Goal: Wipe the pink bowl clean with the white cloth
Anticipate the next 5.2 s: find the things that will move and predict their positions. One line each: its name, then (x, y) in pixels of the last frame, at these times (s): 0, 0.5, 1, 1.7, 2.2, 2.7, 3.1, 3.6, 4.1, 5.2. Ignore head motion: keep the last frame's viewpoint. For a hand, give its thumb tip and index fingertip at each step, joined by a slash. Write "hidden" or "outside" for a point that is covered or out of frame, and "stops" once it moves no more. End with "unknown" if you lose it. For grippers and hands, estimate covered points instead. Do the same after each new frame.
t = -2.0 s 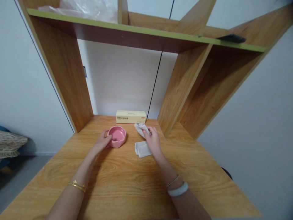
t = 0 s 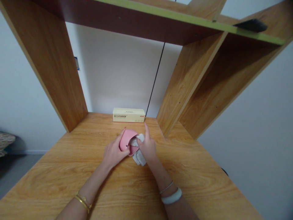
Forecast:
pink bowl: (129, 141) (132, 133) (127, 139) (129, 139) (129, 144) (129, 136) (128, 144) (128, 138) (130, 135) (120, 135)
white cloth: (138, 150) (137, 151) (137, 148) (138, 148) (139, 148) (138, 149) (139, 151) (138, 148) (137, 148) (135, 170)
left hand: (127, 147)/(124, 129) (131, 145)/(120, 126) (126, 145)/(121, 128) (133, 146)/(118, 128) (128, 150)/(126, 132) (131, 146)/(123, 130) (129, 148)/(124, 133) (129, 146)/(123, 130) (131, 145)/(121, 128) (117, 136)/(118, 139)
right hand: (138, 139)/(146, 125) (139, 137)/(140, 128) (138, 136)/(146, 125) (139, 139)/(144, 129) (137, 141)/(143, 126) (136, 138)/(143, 127) (138, 139)/(144, 126) (137, 139)/(146, 127) (139, 139)/(143, 129) (130, 151)/(136, 147)

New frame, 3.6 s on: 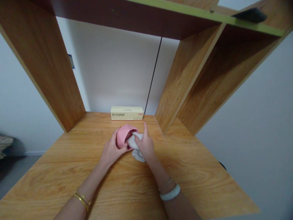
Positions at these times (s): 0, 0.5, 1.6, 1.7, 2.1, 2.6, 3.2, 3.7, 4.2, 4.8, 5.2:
pink bowl: (126, 136) (128, 133) (118, 133) (119, 132) (141, 130) (152, 135) stops
white cloth: (136, 145) (136, 146) (134, 168) (134, 168) (134, 168) (134, 168) (137, 162) (159, 172) (157, 173) (144, 170) (146, 174)
left hand: (127, 144)/(121, 129) (129, 143)/(119, 126) (115, 134)/(116, 138) (116, 134)/(116, 138) (124, 136)/(123, 131) (120, 136)/(122, 145) (122, 140)/(124, 146) (145, 179)/(149, 178) (154, 189)/(164, 180) (134, 194)/(141, 188) (129, 191)/(139, 181)
right hand: (136, 137)/(144, 124) (137, 137)/(141, 126) (128, 149)/(135, 145) (128, 139)/(135, 132) (150, 131)/(147, 130) (160, 133)/(162, 130) (146, 162)/(147, 160) (179, 167)/(183, 170) (183, 174)/(191, 162) (148, 178)/(147, 159) (157, 173)/(155, 163)

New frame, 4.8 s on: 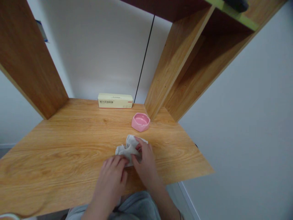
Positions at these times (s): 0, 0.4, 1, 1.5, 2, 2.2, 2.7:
white cloth: (131, 150) (132, 153) (132, 153) (143, 140) stops
left hand: (122, 170)/(128, 165) (117, 167)/(127, 159) (120, 168)/(130, 160) (121, 159)/(128, 152) (111, 151)/(116, 144) (112, 150)/(114, 141) (113, 154)/(113, 142)
right hand: (135, 156)/(134, 141) (143, 152)/(141, 144) (143, 151)/(146, 139) (151, 131)/(147, 124) (139, 134)/(134, 125) (123, 149)/(118, 138) (120, 154)/(114, 144)

